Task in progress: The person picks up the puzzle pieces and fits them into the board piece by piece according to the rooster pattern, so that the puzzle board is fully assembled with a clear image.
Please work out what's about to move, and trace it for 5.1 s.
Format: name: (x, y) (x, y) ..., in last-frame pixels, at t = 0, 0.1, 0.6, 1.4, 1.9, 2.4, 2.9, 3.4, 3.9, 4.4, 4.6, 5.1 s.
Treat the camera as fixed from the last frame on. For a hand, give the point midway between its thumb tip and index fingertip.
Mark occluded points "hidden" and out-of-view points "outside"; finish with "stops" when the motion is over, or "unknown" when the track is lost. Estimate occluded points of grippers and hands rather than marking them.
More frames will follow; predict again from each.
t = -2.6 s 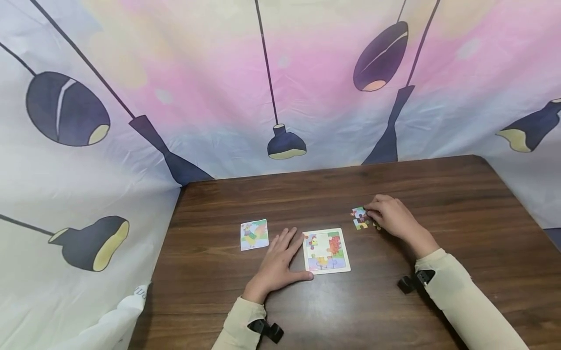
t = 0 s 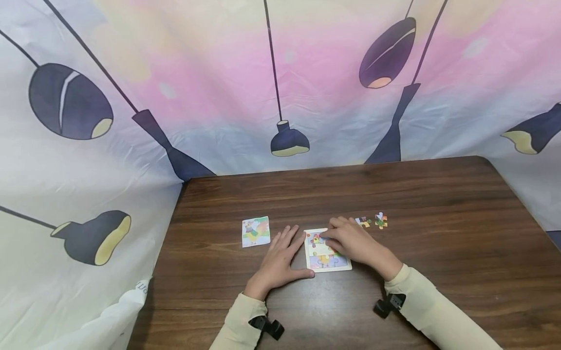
yellow and purple jigsaw piece: (363, 223) (363, 223) (363, 223) (361, 223) (362, 223) (340, 233) (315, 250) stops
right hand: (316, 240) (315, 241) (320, 235) (361, 223) (362, 224) (340, 234) (313, 251) (313, 252) (307, 256) (347, 228) (371, 221) (374, 223)

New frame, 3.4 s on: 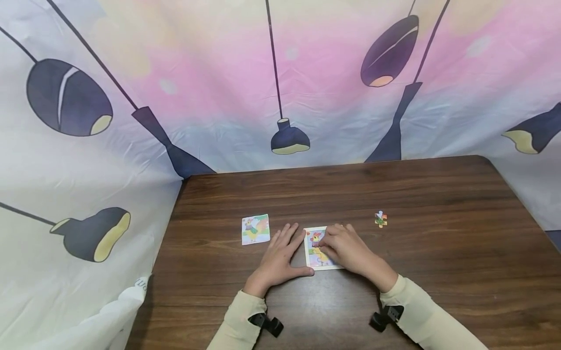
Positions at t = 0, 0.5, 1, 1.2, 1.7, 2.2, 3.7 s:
multicolored four-tab jigsaw piece: (381, 219) (381, 219) (381, 219) (381, 219) (381, 221) (354, 229) (325, 246)
right hand: (312, 250) (306, 254) (346, 226) (371, 219) (373, 222) (345, 231) (316, 248)

